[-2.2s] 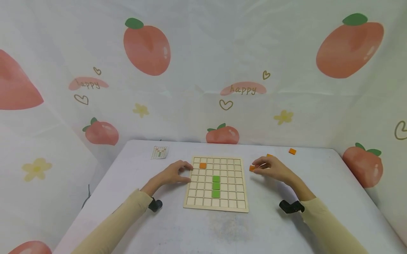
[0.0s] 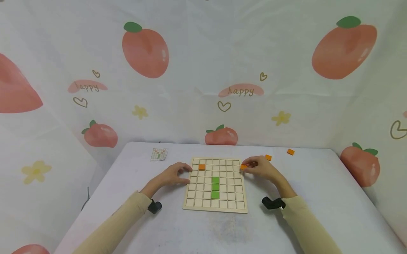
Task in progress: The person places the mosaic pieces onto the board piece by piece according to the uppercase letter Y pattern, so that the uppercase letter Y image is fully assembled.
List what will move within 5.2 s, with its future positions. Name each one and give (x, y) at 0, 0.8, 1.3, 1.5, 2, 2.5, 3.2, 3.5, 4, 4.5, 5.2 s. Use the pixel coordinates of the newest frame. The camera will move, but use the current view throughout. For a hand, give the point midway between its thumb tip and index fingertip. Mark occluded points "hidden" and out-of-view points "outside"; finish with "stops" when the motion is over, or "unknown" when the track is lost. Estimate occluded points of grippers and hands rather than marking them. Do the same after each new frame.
orange square mosaic tile: (244, 167) (230, 170) (221, 171) (218, 170) (213, 170) (210, 171) stops
right hand: (242, 170) (228, 172) (217, 173) (214, 173) (210, 173) (207, 173) (205, 175) (205, 175) (205, 174) (211, 170) (240, 169)

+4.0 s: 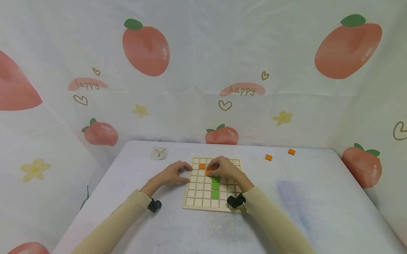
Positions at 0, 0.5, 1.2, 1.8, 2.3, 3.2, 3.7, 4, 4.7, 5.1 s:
orange square mosaic tile: (268, 157) (268, 157) (268, 157) (268, 157) (268, 157) (269, 157) (269, 158) (269, 158) (265, 160) (262, 163)
right hand: (205, 174) (211, 170) (240, 169) (261, 168) (269, 162) (267, 159) (267, 159) (267, 159) (263, 163) (259, 165)

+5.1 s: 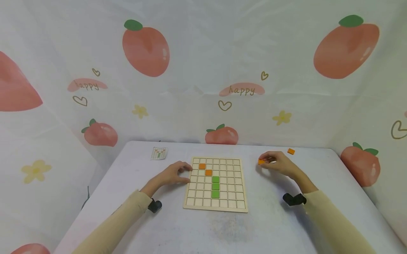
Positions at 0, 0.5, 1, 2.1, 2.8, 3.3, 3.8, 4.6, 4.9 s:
orange square mosaic tile: (261, 162) (254, 166) (237, 169) (224, 172) stops
right hand: (259, 165) (252, 169) (235, 172) (221, 174) (220, 175) (220, 175) (220, 174) (250, 169) (269, 166)

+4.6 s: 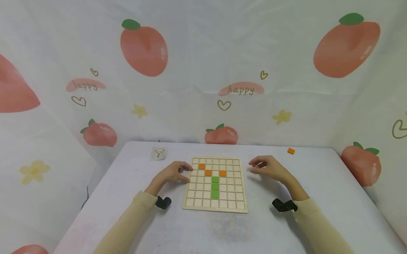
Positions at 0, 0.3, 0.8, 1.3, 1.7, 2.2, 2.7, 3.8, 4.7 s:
orange square mosaic tile: (291, 150) (291, 150) (291, 150) (291, 150) (291, 150) (291, 150) (289, 152) (262, 156) (240, 164)
right hand: (249, 169) (269, 166) (285, 159) (290, 152) (290, 151) (290, 152) (289, 153) (262, 158) (240, 166)

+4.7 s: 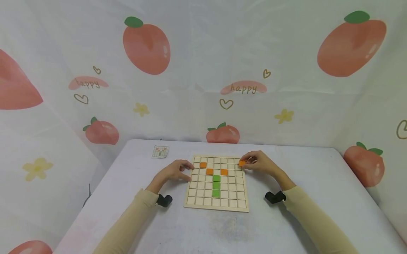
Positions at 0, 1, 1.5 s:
orange square mosaic tile: (242, 163) (231, 166) (231, 166)
right hand: (242, 165) (230, 167) (230, 168)

